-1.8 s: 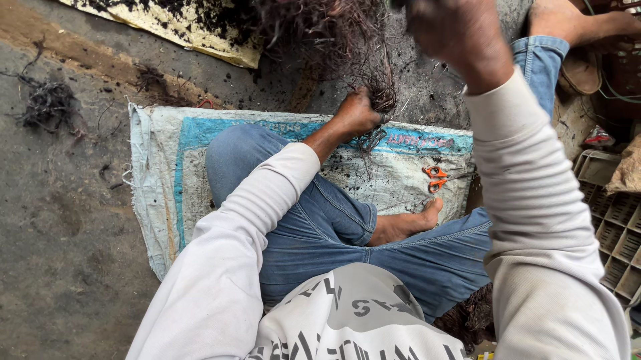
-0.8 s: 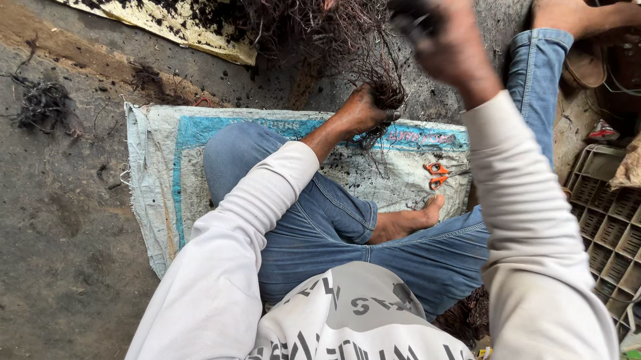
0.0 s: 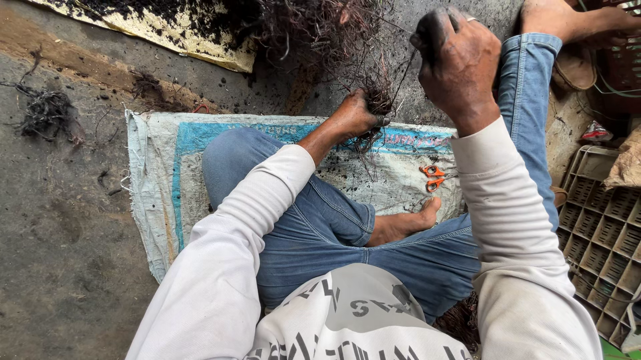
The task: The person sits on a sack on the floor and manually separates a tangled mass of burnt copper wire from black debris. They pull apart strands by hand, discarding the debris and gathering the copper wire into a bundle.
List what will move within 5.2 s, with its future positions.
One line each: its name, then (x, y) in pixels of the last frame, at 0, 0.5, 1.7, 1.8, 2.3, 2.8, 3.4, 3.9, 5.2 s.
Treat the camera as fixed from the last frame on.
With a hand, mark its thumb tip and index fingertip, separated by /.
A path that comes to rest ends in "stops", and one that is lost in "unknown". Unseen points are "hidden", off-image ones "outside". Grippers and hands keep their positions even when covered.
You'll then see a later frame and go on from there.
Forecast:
small bundle of burnt copper wire: (376, 102) (376, 107) (378, 104) (379, 103) (393, 101) (387, 110) (384, 108) stops
left hand: (387, 123)/(366, 101) (387, 127)/(362, 101) (394, 110)/(361, 86) (394, 110)/(373, 94) (391, 117)/(393, 108) (395, 107)/(391, 96) (396, 104)/(390, 99) (396, 108)/(378, 87) (396, 119)/(363, 91)
right hand: (423, 40)/(430, 39) (461, 24)/(473, 21) (433, 96)/(431, 82) (434, 100)/(429, 89) (409, 146)/(403, 118) (434, 116)/(439, 101) (426, 95)/(430, 93) (420, 111)/(431, 95) (427, 83)/(422, 83)

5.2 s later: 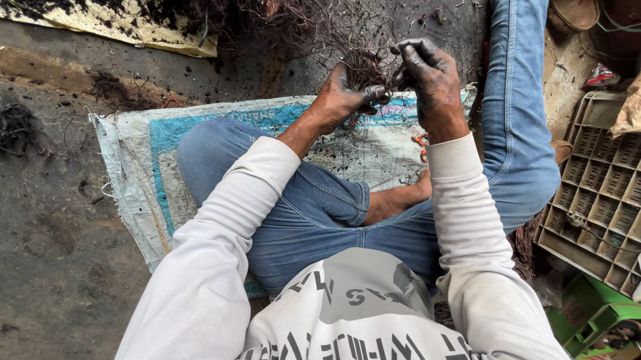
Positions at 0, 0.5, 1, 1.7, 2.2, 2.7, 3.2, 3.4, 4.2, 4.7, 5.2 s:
small bundle of burnt copper wire: (365, 76) (366, 79) (365, 83) (370, 83) (368, 81) (361, 86) (364, 82) (367, 80) (366, 87) (365, 88) (362, 95)
left hand: (378, 93)/(342, 64) (381, 95)/(361, 71) (377, 97)/(360, 74) (383, 98)/(355, 68) (375, 97)/(357, 68) (373, 87)/(368, 84) (378, 92)/(374, 80) stops
right hand: (406, 50)/(401, 50) (399, 74)/(397, 70) (414, 104)/(412, 101) (452, 60)/(458, 55) (399, 49)/(400, 47) (364, 70)/(367, 63) (370, 62)/(368, 58) (373, 48)/(366, 51) (365, 68)/(365, 67) (358, 74)/(357, 66) (342, 52)/(342, 43)

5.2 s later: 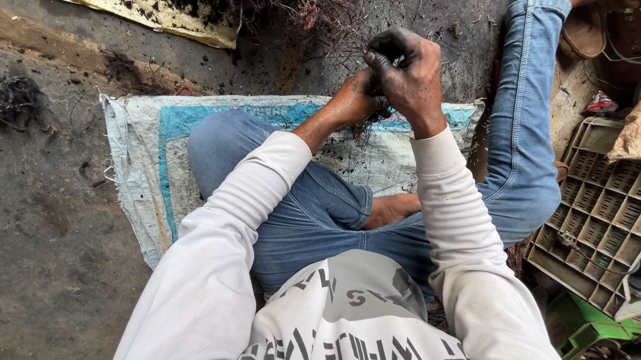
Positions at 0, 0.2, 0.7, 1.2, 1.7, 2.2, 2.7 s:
small bundle of burnt copper wire: (375, 100) (375, 100) (384, 84) (385, 87) (366, 105) (382, 73) (384, 73)
left hand: (388, 100)/(391, 84) (385, 101)/(389, 89) (395, 93)/(375, 69) (388, 79)/(374, 67) (382, 76)/(389, 69) (387, 79)/(378, 74) (386, 82)/(376, 83)
right hand: (369, 55)/(370, 46) (360, 53)/(361, 44) (411, 34)/(410, 32) (402, 84)/(404, 73) (365, 32)/(351, 26) (382, 26)/outside (392, 16)/(389, 11)

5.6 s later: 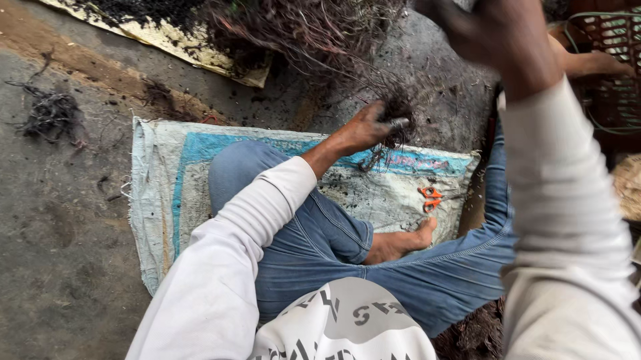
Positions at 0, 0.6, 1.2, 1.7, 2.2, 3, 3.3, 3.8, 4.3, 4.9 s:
small bundle of burnt copper wire: (395, 112) (397, 121) (433, 176) (395, 139) (412, 146) (388, 142) (384, 140) (414, 145) (420, 147) (460, 165)
left hand: (396, 127)/(388, 112) (401, 134)/(393, 127) (422, 158)/(433, 156) (397, 136)/(391, 121) (411, 125)/(413, 118) (387, 140)/(366, 118) (390, 148)/(392, 134) (404, 143)/(392, 123) (405, 155)/(409, 153) (339, 88)/(306, 36)
right hand: (422, 28)/outside (453, 100)/(445, 72) (420, 215)/(456, 184) (485, 204)/(493, 179) (451, 160)/(401, 146) (411, 136)/(393, 112) (376, 137)/(380, 120) (430, 135)/(443, 106) (443, 149)/(448, 119) (462, 157)/(453, 143)

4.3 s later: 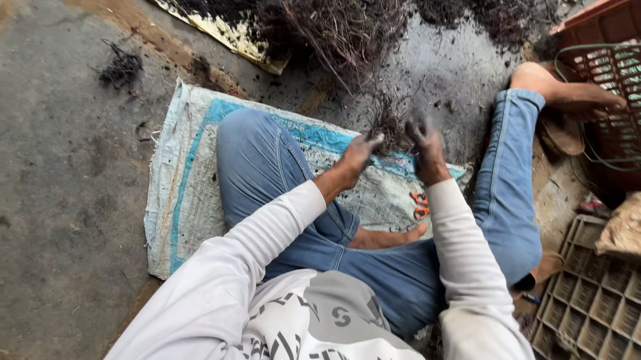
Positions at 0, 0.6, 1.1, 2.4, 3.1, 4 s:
small bundle of burnt copper wire: (393, 128) (410, 120) (505, 54) (506, 143) (601, 163) (563, 147)
large tangled mass of burnt wire: (339, 38) (339, 38) outside (330, 3) (309, 2) hidden
left hand: (381, 139)/(388, 140) (330, 81)/(306, 38) (296, 9)/outside outside (352, 89)/(371, 40) unknown
right hand: (406, 121)/(414, 102) (409, 109)/(403, 101) (519, 15)/(507, 22) (511, 125)/(511, 117) (606, 159)/(596, 145) (576, 129)/(572, 133)

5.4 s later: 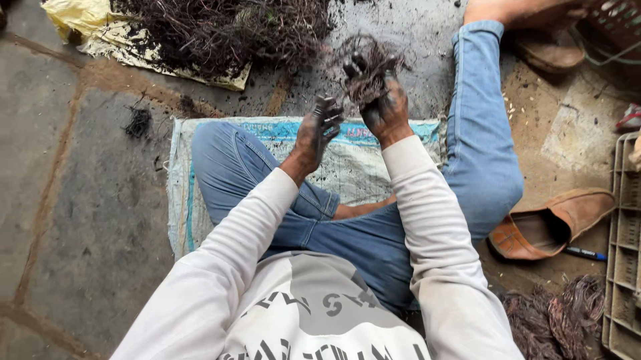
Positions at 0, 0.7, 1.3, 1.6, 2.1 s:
small bundle of burnt copper wire: (369, 75) (334, 83) (333, 78) (331, 76) (359, 76)
left hand: (322, 103)/(335, 98) (325, 79)/(315, 63) (295, 71)/(279, 39) (309, 66)/(298, 15) (302, 31)/(303, 36)
right hand: (367, 72)/(357, 61) (336, 101)/(330, 81) (329, 84)/(338, 79) (328, 74)/(324, 75) (363, 60)/(354, 66)

